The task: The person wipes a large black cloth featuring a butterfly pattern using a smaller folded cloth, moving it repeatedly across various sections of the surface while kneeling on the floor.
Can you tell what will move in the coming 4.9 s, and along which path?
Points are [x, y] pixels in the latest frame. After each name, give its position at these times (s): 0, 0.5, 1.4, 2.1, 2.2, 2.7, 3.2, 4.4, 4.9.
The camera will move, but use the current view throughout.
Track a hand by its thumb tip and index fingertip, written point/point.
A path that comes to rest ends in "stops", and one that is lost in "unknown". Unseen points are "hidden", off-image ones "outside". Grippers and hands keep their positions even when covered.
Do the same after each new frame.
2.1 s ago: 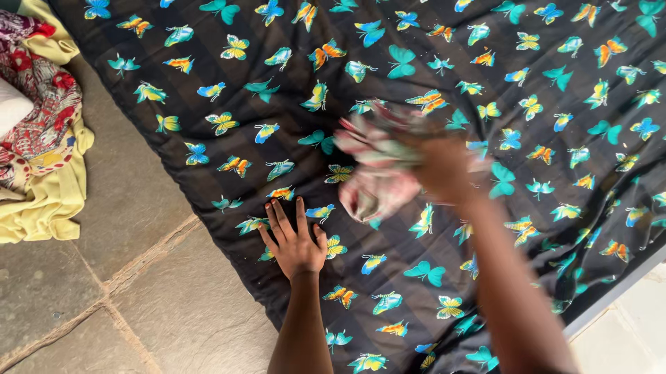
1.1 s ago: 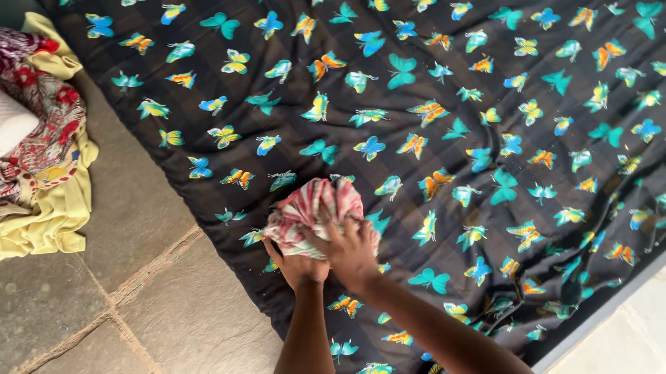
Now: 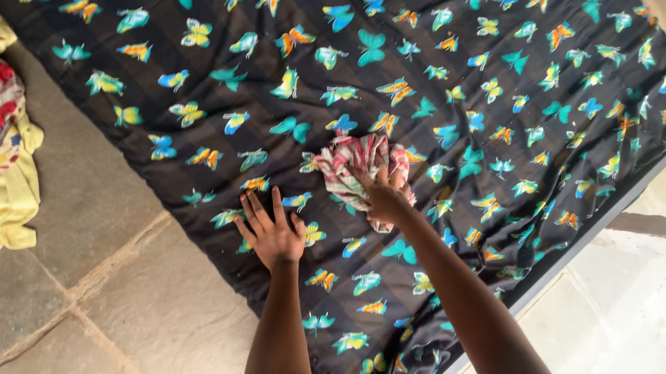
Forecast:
red and white checked cloth: [361, 173] [365, 174] [366, 173] [365, 177] [325, 203] [340, 145] [184, 328] [416, 116] [253, 241]
left hand: [290, 214]/[274, 190] [291, 215]/[273, 191] [378, 280]/[352, 250] [379, 279]/[348, 250] [375, 288]/[348, 254] [378, 280]/[348, 252] stops
right hand: [372, 220]/[350, 171] [373, 220]/[353, 167] [369, 217]/[351, 166] [350, 207]/[340, 173] [314, 233]/[298, 204] [336, 185]/[330, 156] [224, 322]/[186, 319] [325, 174]/[334, 136] [297, 262]/[280, 229]

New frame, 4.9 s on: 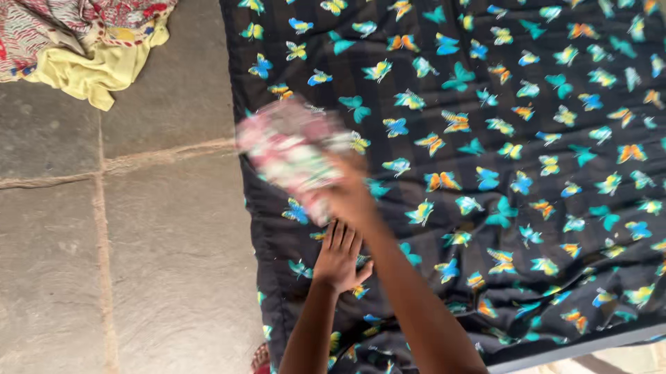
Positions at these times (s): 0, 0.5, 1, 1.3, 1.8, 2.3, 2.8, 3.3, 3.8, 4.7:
red and white checked cloth: [297, 151] [267, 220] [493, 147] [374, 214] [392, 198] [576, 200] [413, 210] [411, 209] [413, 208] [419, 216]
left hand: [370, 265]/[356, 228] [371, 263]/[361, 218] [376, 259]/[366, 219] [371, 265]/[357, 235] [373, 263]/[364, 225] [374, 260]/[367, 220] [376, 260]/[366, 219] [374, 259]/[364, 220] [377, 261]/[368, 223] [412, 346]/[373, 293]
right hand: [318, 191]/[322, 153] [305, 245]/[293, 214] [470, 188]/[501, 175] [414, 221]/[424, 200] [399, 225]/[407, 203] [554, 207]/[564, 179] [404, 253]/[404, 205] [399, 251]/[406, 201] [403, 252]/[407, 197] [377, 269]/[379, 221]

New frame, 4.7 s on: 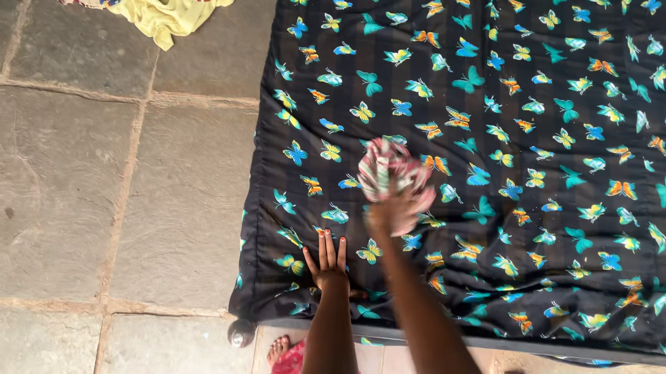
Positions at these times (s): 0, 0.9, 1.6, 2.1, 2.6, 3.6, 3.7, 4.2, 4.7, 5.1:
red and white checked cloth: [395, 182] [300, 204] [501, 207] [440, 222] [275, 241] [286, 229] [330, 212] [376, 222] [378, 220] [375, 228]
left hand: [359, 292]/[339, 240] [360, 294]/[340, 252] [368, 298]/[341, 235] [367, 300]/[340, 237] [361, 293]/[342, 238] [356, 288]/[342, 237] [359, 290]/[342, 237] [362, 297]/[338, 238] [324, 325]/[312, 302] [315, 300]/[304, 282]
right hand: [347, 220]/[359, 177] [310, 237]/[315, 204] [489, 222]/[506, 199] [436, 239]/[452, 218] [290, 262]/[275, 233] [314, 263]/[288, 236] [335, 244]/[322, 214] [370, 257]/[371, 218] [369, 254]/[369, 218] [365, 262]/[364, 223]

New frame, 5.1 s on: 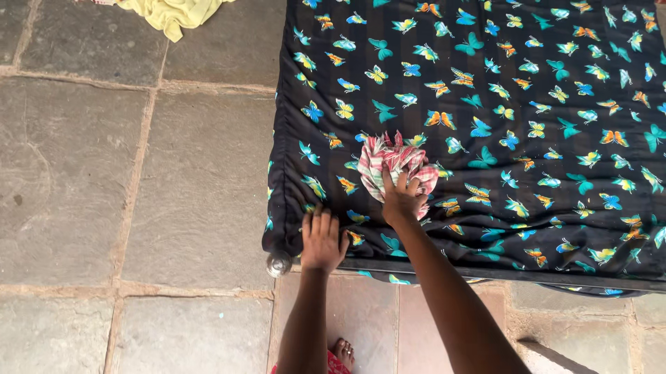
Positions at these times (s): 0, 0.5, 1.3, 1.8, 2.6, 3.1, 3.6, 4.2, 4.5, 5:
red and white checked cloth: [395, 172] [379, 184] [309, 192] [544, 219] [542, 185] [471, 189] [469, 191] [468, 188] [473, 184] [476, 184]
left hand: [347, 232]/[335, 217] [341, 229]/[328, 210] [341, 231]/[321, 201] [333, 223]/[326, 214] [338, 224]/[326, 215] [341, 222]/[327, 210] [342, 224]/[330, 213] [480, 236]/[455, 209] [478, 237]/[463, 208] [475, 239]/[461, 212]
right hand: [387, 206]/[385, 168] [354, 213]/[368, 182] [331, 223]/[326, 191] [514, 216]/[543, 202] [517, 204]/[533, 173] [464, 226]/[460, 182] [463, 225]/[460, 179] [455, 219]/[464, 177] [452, 216]/[468, 175] [462, 213]/[467, 175]

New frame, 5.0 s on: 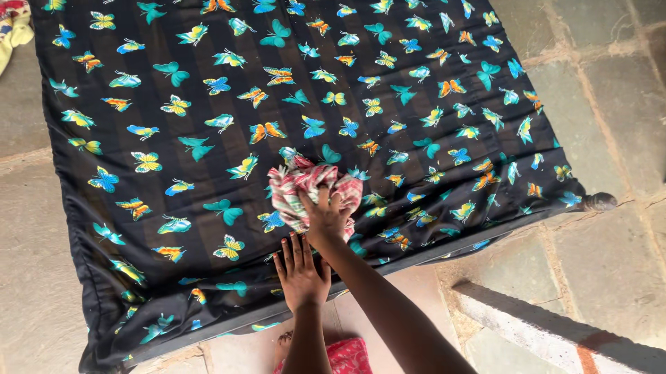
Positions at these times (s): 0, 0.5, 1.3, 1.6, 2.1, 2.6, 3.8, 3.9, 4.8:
red and white checked cloth: [314, 195] [439, 182] [412, 174] [325, 227] [421, 161] [360, 178] [375, 143] stops
left hand: [323, 258]/[301, 234] [319, 258]/[302, 234] [317, 261]/[302, 239] [320, 263]/[305, 237] [317, 259]/[299, 236] [318, 262]/[299, 238] [318, 260]/[296, 236] [318, 261]/[295, 237] [329, 194]/[254, 204]
right hand: [310, 230]/[300, 190] [431, 205]/[435, 180] [415, 197]/[403, 172] [347, 249]/[328, 225] [407, 183]/[411, 153] [375, 196]/[360, 173] [373, 177]/[364, 141] [375, 178]/[365, 140] [373, 174]/[368, 137]

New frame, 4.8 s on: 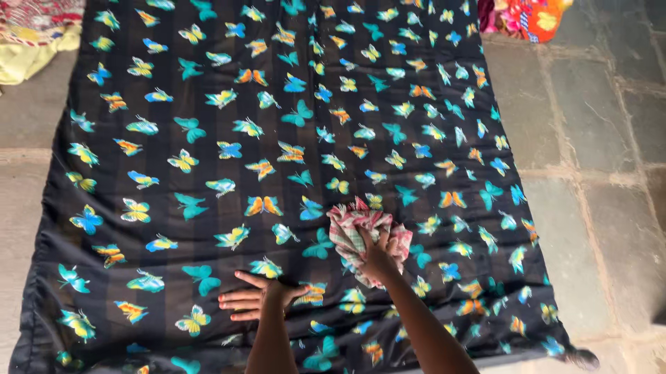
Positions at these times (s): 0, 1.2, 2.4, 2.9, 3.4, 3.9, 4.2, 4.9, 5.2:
red and white checked cloth: [368, 237] [270, 233] [338, 175] [339, 174] [340, 175] [341, 172] [226, 214] [292, 151] [259, 154]
left hand: [309, 283]/[230, 278] [310, 281]/[243, 270] [306, 280]/[227, 274] [303, 279]/[223, 273] [220, 218]/[183, 233] [217, 212]/[181, 223] [229, 205]/[185, 221] [221, 211]/[185, 221] [222, 211]/[187, 222]
right hand: [359, 268]/[361, 229] [283, 252]/[264, 237] [319, 206]/[308, 185] [334, 208]/[326, 170] [332, 208]/[327, 169] [337, 202]/[342, 169] [246, 234]/[222, 218] [295, 182]/[292, 168] [272, 176]/[261, 167]

